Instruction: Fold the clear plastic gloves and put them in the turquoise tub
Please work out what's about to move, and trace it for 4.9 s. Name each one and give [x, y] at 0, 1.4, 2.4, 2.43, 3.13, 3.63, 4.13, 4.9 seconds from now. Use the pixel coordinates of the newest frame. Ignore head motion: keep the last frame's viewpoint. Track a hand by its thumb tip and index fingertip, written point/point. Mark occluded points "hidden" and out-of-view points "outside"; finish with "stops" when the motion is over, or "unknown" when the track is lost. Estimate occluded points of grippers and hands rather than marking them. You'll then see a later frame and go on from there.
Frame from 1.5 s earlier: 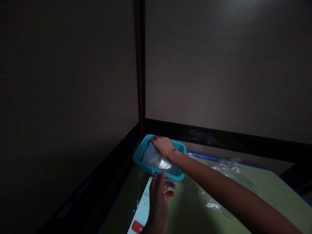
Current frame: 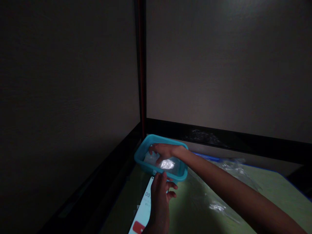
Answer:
clear plastic glove: [217, 203] [217, 203] [224, 198] [223, 198] [230, 224] outside outside outside
left hand: [167, 170]/[164, 176] [178, 180]/[168, 178] outside outside outside/[218, 214] outside/[215, 213] outside/[218, 220] unknown
right hand: [158, 164]/[150, 156] [256, 207]/[241, 197] [252, 229]/[243, 206] [252, 229]/[243, 207] outside outside outside outside

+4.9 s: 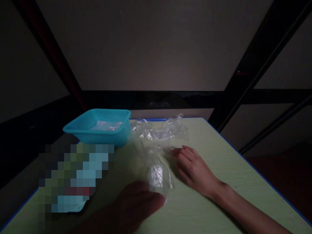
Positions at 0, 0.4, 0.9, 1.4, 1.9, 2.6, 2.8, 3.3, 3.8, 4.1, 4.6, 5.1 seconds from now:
clear plastic glove: [153, 171] [172, 177] [157, 180] [157, 178] [163, 193] [174, 199] [178, 204] [181, 205] [180, 205] [178, 208] [179, 208] [174, 202]
right hand: [179, 163]/[172, 161] [191, 151]/[187, 150] [179, 185]/[168, 180] [193, 187]/[186, 195] [187, 195]/[180, 203] [178, 171]/[171, 163] [174, 188]/[164, 166] [177, 164]/[170, 154] [183, 155]/[179, 148] [182, 179]/[173, 165] [192, 172]/[178, 158] [175, 176]/[165, 172]

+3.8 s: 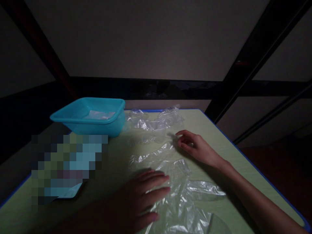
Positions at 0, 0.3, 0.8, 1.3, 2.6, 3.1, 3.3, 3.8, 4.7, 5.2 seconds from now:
clear plastic glove: [173, 190] [171, 193] [172, 192] [167, 187] [176, 195] [175, 193] [175, 193] [174, 198] [173, 195] [171, 195]
left hand: [155, 214]/[171, 193] [150, 189]/[162, 167] [150, 189]/[160, 167] [146, 171]/[152, 159] outside/[171, 191] [150, 191]/[161, 171] [150, 190]/[160, 170] [149, 176]/[156, 166] [146, 170]/[151, 156] [138, 158]/[138, 149]
right hand: [178, 144]/[174, 137] [176, 166]/[168, 153] [186, 160]/[173, 147] [169, 163]/[159, 159] [175, 148]/[171, 147] [172, 149]/[171, 140] [172, 147]/[173, 139] [170, 171]/[165, 160] [177, 165]/[177, 156] [180, 163]/[184, 158]

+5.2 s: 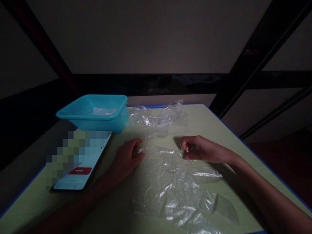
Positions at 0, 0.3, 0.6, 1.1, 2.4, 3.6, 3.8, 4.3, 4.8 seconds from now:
clear plastic glove: [175, 189] [174, 183] [172, 178] [172, 167] [170, 166] [170, 164] [171, 164] [171, 163] [174, 162]
left hand: [142, 153]/[142, 145] [142, 150]/[140, 151] [140, 144]/[140, 147] [138, 140]/[139, 143] [137, 147]/[141, 147] [138, 146]/[143, 140] [148, 157]/[156, 150] [149, 156]/[152, 140] [150, 173]/[160, 177]
right hand: [184, 158]/[188, 153] [188, 149]/[188, 147] [191, 142]/[188, 138] [187, 135]/[185, 130] [187, 147]/[185, 149] [186, 142]/[180, 143] [193, 134]/[186, 133] [195, 168]/[195, 169] [214, 187]/[214, 199]

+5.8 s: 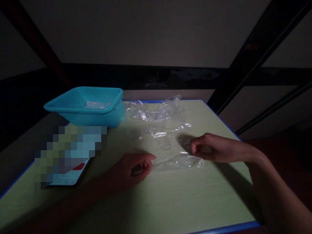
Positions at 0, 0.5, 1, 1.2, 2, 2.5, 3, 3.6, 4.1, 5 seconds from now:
clear plastic glove: [168, 150] [168, 149] [168, 149] [168, 149] [165, 148] [164, 149] [166, 148] [168, 147] [166, 150] [173, 167]
left hand: [147, 168]/[155, 164] [146, 166]/[154, 159] [146, 164]/[153, 157] [145, 165]/[152, 155] [145, 165]/[153, 153] [138, 168]/[151, 159] [136, 163]/[146, 158] [146, 164]/[154, 156] [145, 169]/[154, 153] [154, 201]/[160, 168]
right hand: [196, 155]/[196, 160] [190, 146]/[188, 149] [191, 148]/[183, 143] [192, 144]/[185, 140] [173, 171]/[172, 176] [173, 170]/[173, 176] [171, 171]/[152, 175] [167, 174]/[148, 173] [194, 167]/[191, 172] [185, 143]/[185, 146]

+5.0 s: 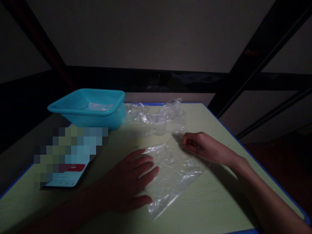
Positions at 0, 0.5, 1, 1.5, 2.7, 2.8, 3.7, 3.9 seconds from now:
clear plastic glove: [173, 170] [178, 186] [178, 187] [181, 189] [177, 182] [178, 183] [178, 181] [179, 180]
left hand: [153, 205]/[160, 172] [156, 217]/[167, 178] [152, 205]/[165, 174] [155, 228]/[165, 191] [158, 230]/[165, 193] [158, 228]/[164, 193] [162, 196]/[170, 191] [163, 194]/[171, 191]
right hand: [185, 146]/[185, 149] [180, 150]/[179, 154] [179, 149]/[178, 153] [175, 152]/[166, 151] outside/[171, 216] outside/[173, 211] [213, 221]/[189, 207] [218, 221]/[196, 202]

